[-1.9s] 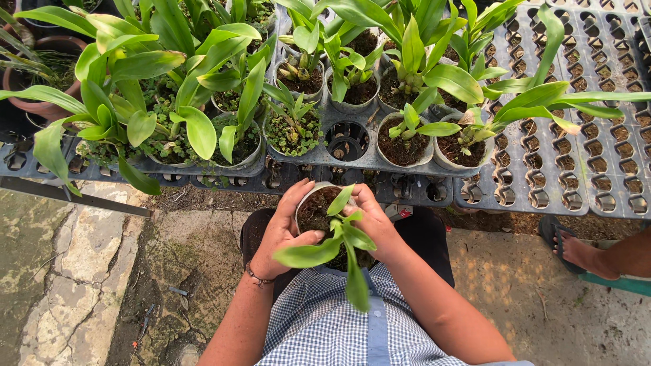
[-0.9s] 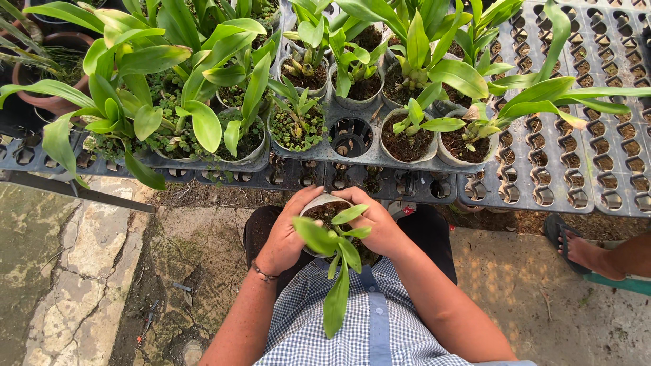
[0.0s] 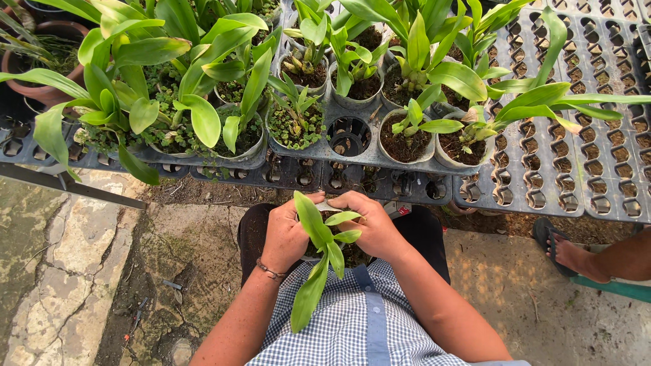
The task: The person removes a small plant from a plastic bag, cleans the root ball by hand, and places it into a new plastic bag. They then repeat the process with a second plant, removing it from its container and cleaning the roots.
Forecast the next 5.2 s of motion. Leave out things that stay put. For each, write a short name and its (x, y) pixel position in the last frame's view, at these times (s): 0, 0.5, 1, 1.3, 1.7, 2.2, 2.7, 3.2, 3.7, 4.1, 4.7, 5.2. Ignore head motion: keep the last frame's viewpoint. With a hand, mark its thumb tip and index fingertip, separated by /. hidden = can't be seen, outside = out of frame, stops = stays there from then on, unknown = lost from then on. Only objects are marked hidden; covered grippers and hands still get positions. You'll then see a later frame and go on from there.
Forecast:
long-leaved orchid in soft plastic pot: (325, 230) (320, 211) (331, 230) (329, 231) (330, 221) (335, 223) (333, 225) (330, 213) (335, 218) (333, 219) (338, 228) (328, 222)
left hand: (322, 211)/(323, 199) (310, 205)/(309, 175) (333, 230)/(332, 202) (323, 217)/(327, 204) (318, 208)/(324, 188) (320, 202)/(330, 192) (337, 256)/(328, 197) (318, 236)/(312, 179) (320, 223)/(326, 188) (314, 235)/(325, 187) (349, 254)/(335, 203) (311, 229)/(320, 185)
right hand: (335, 220)/(330, 204) (351, 214)/(344, 198) (341, 225)/(333, 195) (333, 220)/(329, 204) (344, 196)/(333, 191) (341, 206)/(340, 203) (349, 212)/(342, 211) (349, 203)/(342, 192) (339, 206)/(329, 193) (343, 207)/(336, 201) (341, 205)/(338, 202) (346, 209)/(338, 192)

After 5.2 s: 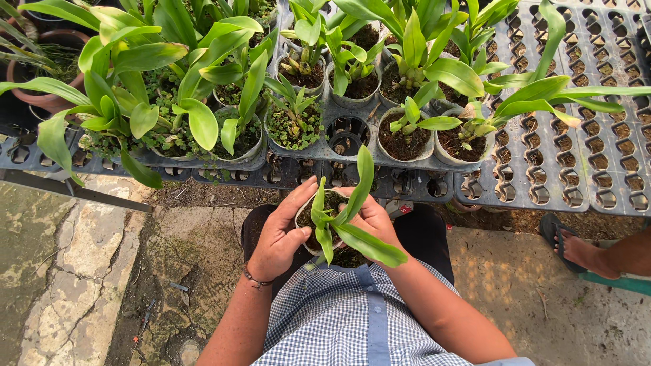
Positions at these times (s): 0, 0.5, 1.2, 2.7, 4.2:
long-leaved orchid in soft plastic pot: (327, 221) (326, 226) (332, 220) (324, 228) (340, 232)
left hand: (309, 228)/(317, 184) (309, 213)/(323, 202) (309, 232)/(324, 187) (340, 256)/(323, 209) (353, 264)/(336, 208)
right hand: (344, 207)/(336, 191) (331, 213)/(325, 196) (345, 210)/(335, 192) (335, 239)/(327, 222) (351, 231)/(337, 214)

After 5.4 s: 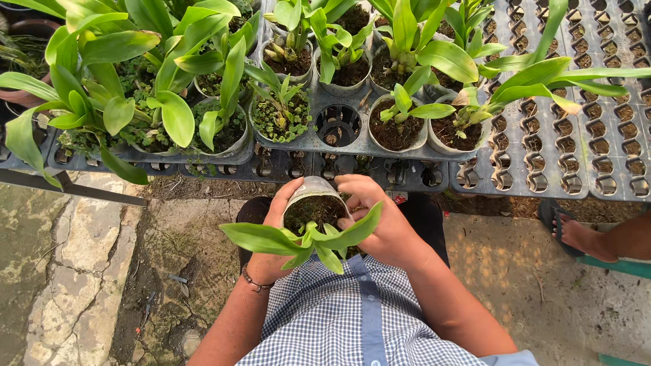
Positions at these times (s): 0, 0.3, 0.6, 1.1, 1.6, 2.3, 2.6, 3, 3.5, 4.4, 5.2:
long-leaved orchid in soft plastic pot: (315, 213) (319, 213) (324, 210) (320, 221) (316, 222) (326, 221) (321, 216) (322, 221) (315, 211) (310, 205) (330, 201)
left hand: (319, 231)/(301, 179) (320, 223)/(305, 181) (295, 253)/(305, 183) (307, 222)/(322, 194) (317, 207)/(326, 194) (323, 217)/(321, 190) (305, 205)/(314, 184) (322, 216)/(322, 185) (301, 197)/(309, 183) (290, 195)/(294, 182) (313, 193)/(320, 171)
right hand: (342, 221)/(340, 186) (343, 223)/(327, 182) (351, 222)/(332, 189) (341, 229)/(325, 191) (343, 223)/(319, 197) (346, 208)/(329, 199) (342, 209)/(327, 187) (338, 211)/(322, 198) (331, 206)/(320, 186) (333, 215)/(325, 181) (346, 183)/(329, 174)

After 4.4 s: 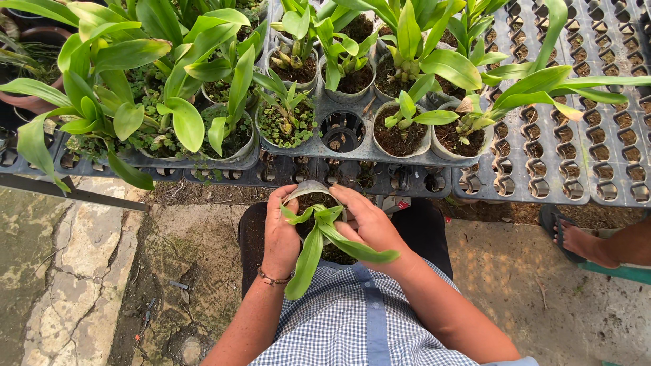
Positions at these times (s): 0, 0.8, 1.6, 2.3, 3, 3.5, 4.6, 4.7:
long-leaved orchid in soft plastic pot: (315, 210) (335, 208) (333, 179) (341, 189) (355, 168) (346, 116) (340, 119) (338, 120)
left hand: (295, 201)/(299, 188) (319, 199)/(326, 177) (327, 185)/(303, 148) (337, 211)/(334, 174) (314, 205)/(311, 166) (295, 163)/(284, 134) (294, 145)/(289, 143) (291, 146)/(287, 147)
right hand: (338, 221)/(331, 187) (352, 190)/(335, 181) (353, 194)/(350, 165) (347, 205)/(344, 169) (370, 182)/(371, 154) (348, 129)/(363, 107) (347, 147)/(339, 138) (347, 149)/(339, 140)

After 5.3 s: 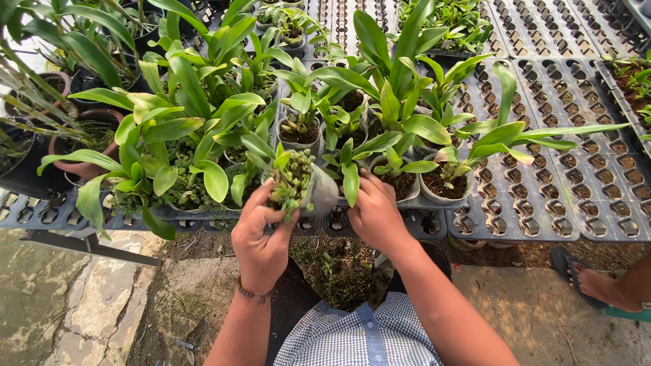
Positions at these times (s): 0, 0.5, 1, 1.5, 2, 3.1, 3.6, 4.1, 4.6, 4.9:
small orchid with weedy root ball: (292, 181) (306, 235) (297, 248) (304, 241) (310, 248) (310, 245) (308, 249) (315, 253) (314, 256) (320, 256)
translucent soft plastic pot: (318, 191) (337, 240) (327, 253) (337, 247) (342, 247) (344, 244) (343, 246) (347, 248) stops
left hand: (293, 210)/(288, 222) (304, 272)/(291, 273) (302, 259)/(297, 232) (311, 256)/(297, 224) (315, 260)/(315, 247) (317, 251)/(309, 246) (321, 261)/(309, 248) (322, 263)/(311, 258) (322, 276)/(313, 244) (334, 276)/(320, 240)
right hand: (357, 202)/(342, 187) (354, 268)/(358, 224) (346, 275)/(351, 250) (365, 257)/(365, 231) (371, 252)/(373, 242) (362, 257)/(367, 238) (370, 258)/(373, 237) (370, 244)/(376, 243) (358, 253)/(354, 225) (370, 237)/(363, 238)

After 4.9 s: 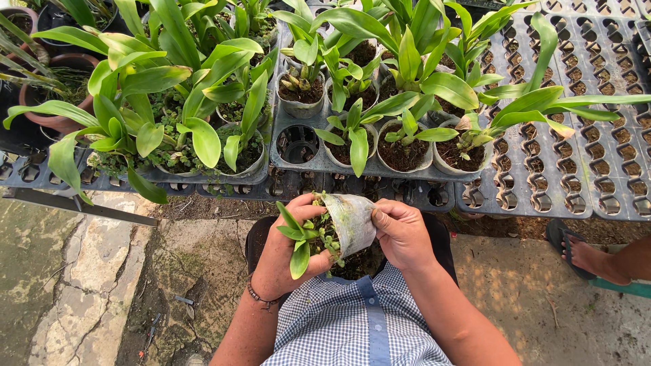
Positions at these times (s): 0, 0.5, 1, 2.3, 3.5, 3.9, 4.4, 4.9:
small orchid with weedy root ball: (321, 229) (325, 224) (329, 220) (247, 195) (314, 198) (331, 197) (328, 206) (323, 207)
translucent soft plastic pot: (352, 223) (354, 215) (382, 204) (287, 132) (293, 134) stops
left hand: (336, 250)/(322, 211) (332, 239)/(322, 226) (314, 236)/(311, 221) (238, 225)/(221, 201) (312, 216)/(291, 170) (334, 219)/(307, 178) (342, 232)/(308, 196) (328, 231)/(306, 188)
right hand: (375, 209)/(367, 209) (376, 201)/(367, 201) (403, 183)/(398, 187) (307, 165)/(316, 149) (336, 230)/(342, 178) (343, 229)/(358, 183) (362, 208)/(360, 202) (389, 191)/(386, 197)

